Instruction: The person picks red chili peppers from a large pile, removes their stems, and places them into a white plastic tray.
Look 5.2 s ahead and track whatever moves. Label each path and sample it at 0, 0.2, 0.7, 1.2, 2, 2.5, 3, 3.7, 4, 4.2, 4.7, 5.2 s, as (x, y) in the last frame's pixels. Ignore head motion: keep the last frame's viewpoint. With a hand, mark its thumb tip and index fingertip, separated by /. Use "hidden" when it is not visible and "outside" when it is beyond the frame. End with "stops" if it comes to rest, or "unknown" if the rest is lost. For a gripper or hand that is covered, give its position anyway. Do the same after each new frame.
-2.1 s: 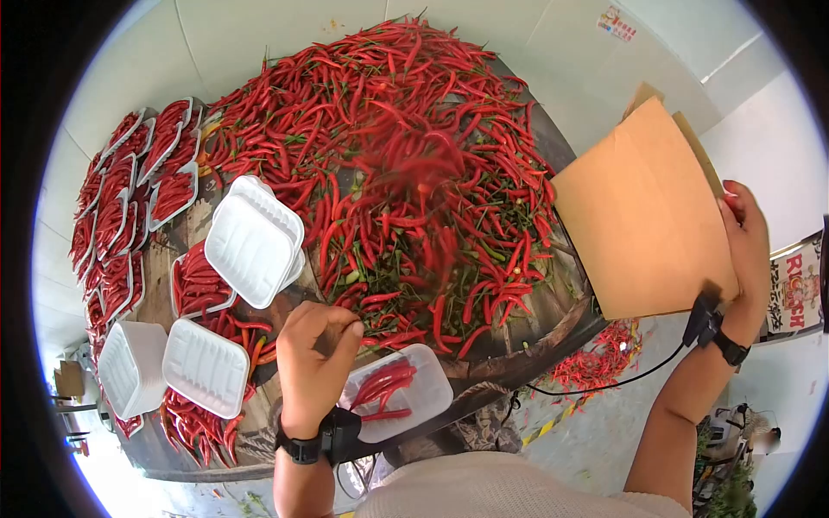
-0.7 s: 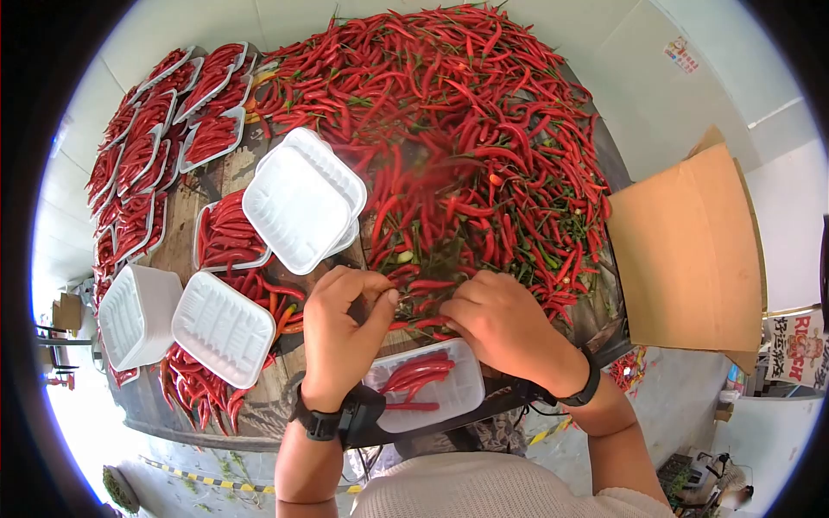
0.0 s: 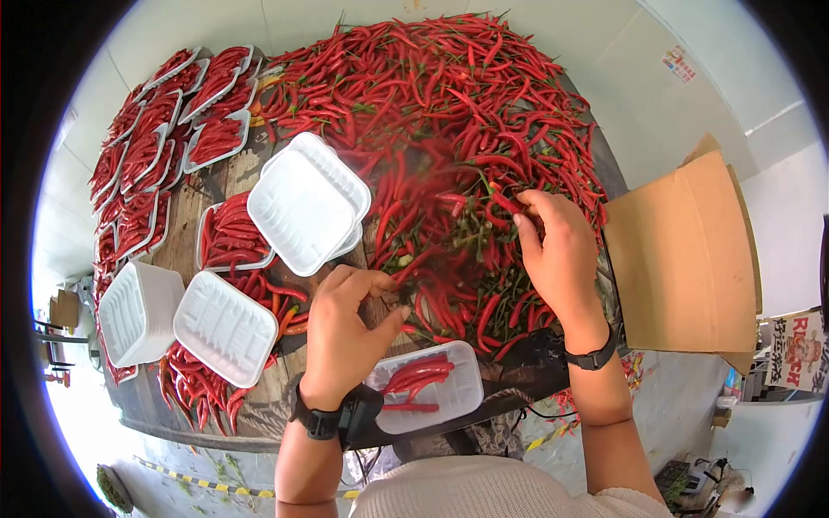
clump of green stems and chili scraps: hidden (474, 237) (487, 215) (519, 163) hidden hidden hidden hidden hidden hidden hidden hidden
handful of chilies and stems with a green chili: hidden hidden hidden hidden (488, 256) (492, 176) stops
left hand: (395, 312)/(384, 286) (394, 308)/(381, 284) (391, 299)/(381, 285) (388, 295)/(381, 284) (386, 296)/(377, 289) (383, 292)/(377, 282) (396, 347)/(393, 304) (425, 256)/(416, 220) (394, 288)/(386, 269) (401, 353)/(390, 329) (406, 359)/(394, 347) (412, 314)/(401, 304)
right hand: (517, 219)/(524, 200) (475, 261)/(489, 193) (492, 229)/(482, 196) (545, 175)/(560, 126) (513, 270)/(513, 236) (528, 210)/(551, 151) (509, 337)/(498, 290) (506, 244)/(511, 200) (497, 288)/(494, 284) (463, 327)/(460, 323) (493, 293)/(499, 278) (487, 256)/(486, 241)

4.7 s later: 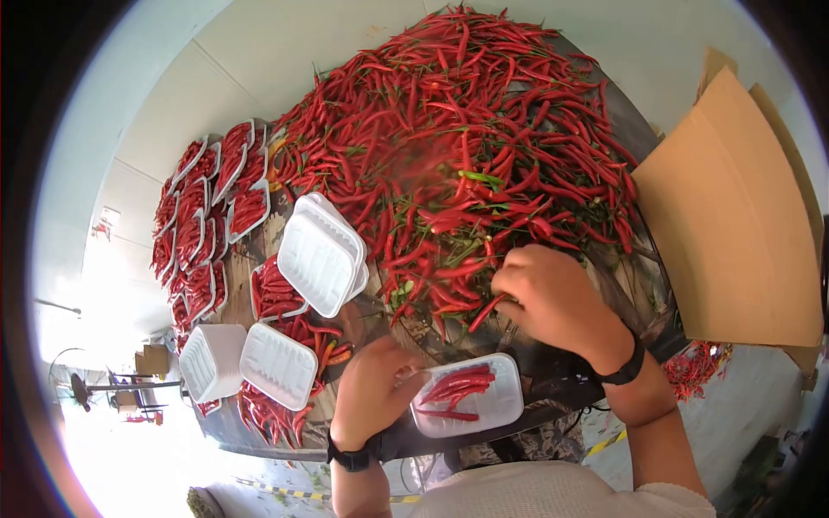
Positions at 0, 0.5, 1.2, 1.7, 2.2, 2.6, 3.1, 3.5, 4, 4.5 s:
red chili pepper: (459, 271) (460, 272) (475, 272) (480, 279) (476, 338) (460, 357) (458, 358) (467, 355) stops
red chili pepper: hidden hidden hidden hidden hidden hidden hidden hidden (472, 238) (427, 333)
left hand: (425, 379)/(414, 368) (425, 338)/(415, 329) (423, 323)/(418, 318) (422, 323)/(416, 318) (444, 355)/(437, 341) (440, 363)/(434, 354) (442, 364)/(436, 351) (443, 361)/(439, 346) (440, 356)/(430, 341) (435, 345)/(418, 321)
right hand: (502, 307)/(504, 291) (488, 271)/(480, 257) (490, 283)/(486, 267) (482, 289)/(476, 279) (457, 357)/(448, 333) (469, 366)/(463, 341) (465, 363)/(465, 351) (501, 256)/(494, 242) (512, 238)/(510, 222) (466, 326)/(460, 314)

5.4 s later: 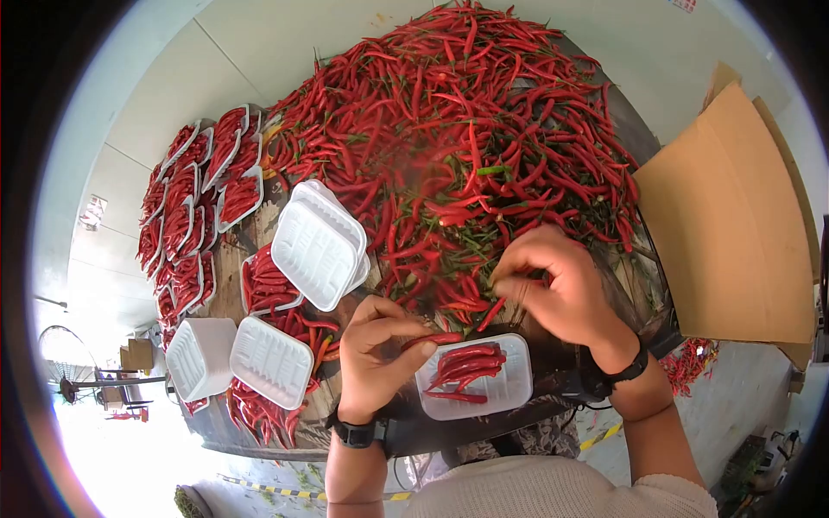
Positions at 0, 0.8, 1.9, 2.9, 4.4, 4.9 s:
red chili pepper: (434, 339) (465, 355) hidden hidden hidden hidden
red chili pepper: hidden hidden (524, 263) (580, 268) (485, 132) (441, 313)
left hand: (436, 351)/(426, 331) (450, 362)/(446, 346) (448, 354)/(443, 339) (431, 335)/(411, 305) (428, 332)/(421, 326) (418, 327)/(405, 321)
right hand: (501, 287)/(502, 277) (480, 362)/(486, 349) (524, 275)/(518, 257) (616, 291)/(632, 271) (485, 137)/(478, 134) (463, 320)/(465, 304)

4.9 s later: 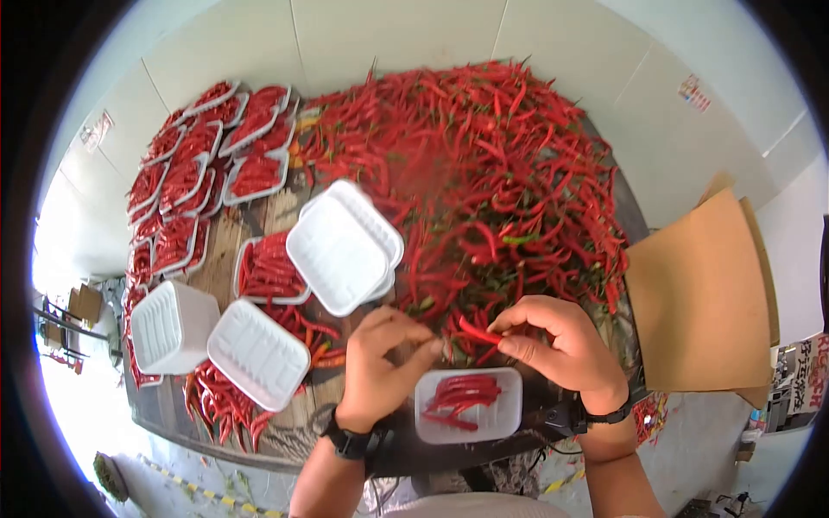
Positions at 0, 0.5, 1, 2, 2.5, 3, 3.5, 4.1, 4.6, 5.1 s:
red chili pepper: (481, 333) (455, 400) (469, 400) hidden hidden hidden hidden hidden hidden hidden
red chili pepper: hidden hidden hidden (456, 350) (463, 331) (457, 342) (458, 351) (472, 421) (454, 421) (454, 422)
left hand: (437, 347)/(427, 339) (443, 352)/(436, 343) (444, 358)/(441, 346) (458, 355)/(445, 333) (440, 348)/(430, 337) (451, 354)/(441, 344) (448, 358)/(446, 350) (468, 431)/(473, 414) (461, 431)/(461, 413) (465, 378)/(453, 360)
right hand: (501, 341)/(500, 329) (478, 411)/(477, 399) (564, 250)/(567, 239) (485, 356)/(483, 338) (483, 342)/(484, 326) (483, 344)/(488, 332) (487, 348)/(490, 341) (554, 275)/(564, 259) (551, 267)/(561, 251) (555, 263)/(569, 251)

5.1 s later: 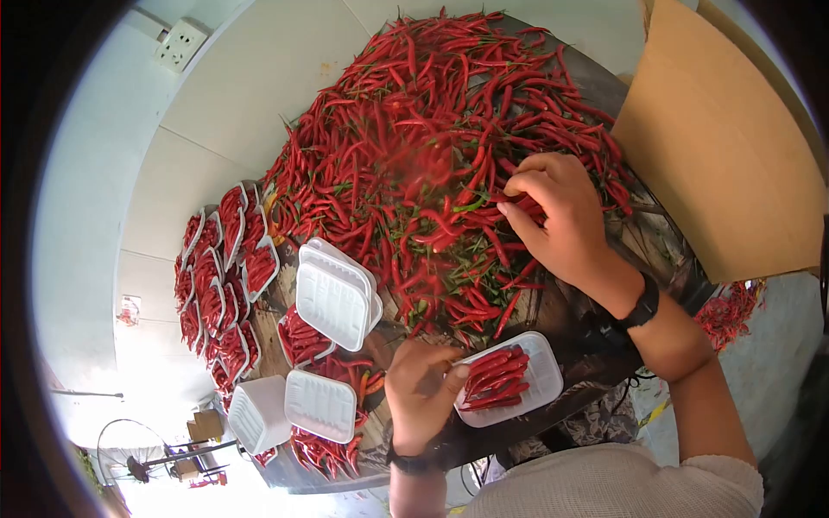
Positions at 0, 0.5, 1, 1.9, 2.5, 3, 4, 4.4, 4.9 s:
red chili pepper: (516, 199) (464, 341) (451, 337) (451, 355) (492, 393) (494, 389) hidden hidden hidden
red chili pepper: hidden hidden hidden hidden hidden hidden (492, 228) (469, 356) (481, 374)
left hand: (469, 367)/(454, 352) (464, 364)/(439, 347) (457, 357)/(439, 348) (445, 375)/(431, 360) (482, 405)/(477, 386) (462, 369)/(451, 365) (450, 358)/(442, 353) (462, 365)/(440, 351) (474, 386)/(465, 375)
right hand: (511, 207)/(513, 189) (467, 356)/(464, 334) (467, 327)/(472, 313) (493, 248)/(491, 247) (514, 205)/(518, 189) (531, 188)/(527, 177) (496, 245)/(485, 232) (470, 362)/(459, 344) (493, 381)/(487, 366)

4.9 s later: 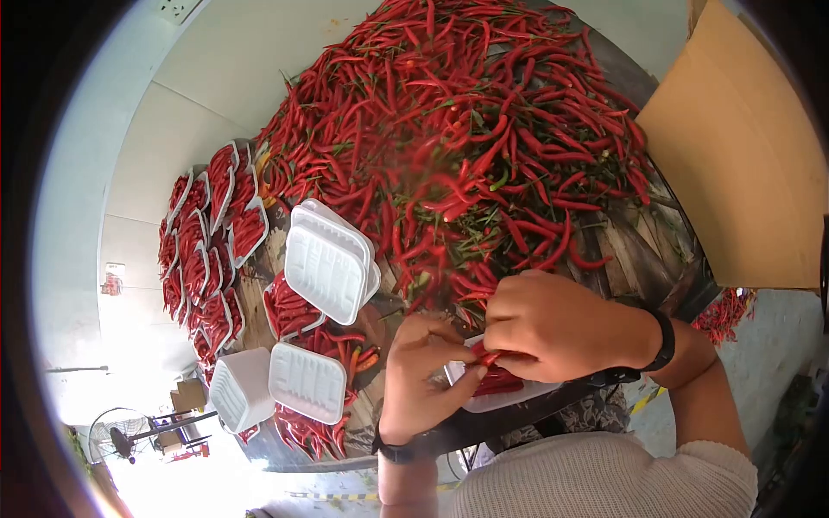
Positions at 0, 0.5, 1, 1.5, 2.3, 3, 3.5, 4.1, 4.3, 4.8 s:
red chili pepper: hidden hidden (544, 267) (540, 260) (467, 348) (478, 356) (482, 352) (499, 355) (502, 351) (501, 343)
left hand: (477, 370)/(469, 358) (485, 376)/(481, 359) (493, 380)/(476, 338) (500, 414)/(513, 336) (460, 352)/(456, 338) (478, 369)/(472, 353) (479, 362)/(473, 350) (496, 367)/(493, 352) (491, 363)/(485, 351) (492, 365)/(483, 346)
right hand: (502, 366)/(497, 351) (519, 365)/(521, 355) (546, 274)/(545, 265) (526, 237)/(521, 211) (484, 356)/(475, 336) (495, 358)/(493, 342) (493, 350)/(497, 330) (540, 189)/(545, 183) (569, 156)/(573, 148) (545, 183)/(539, 166)

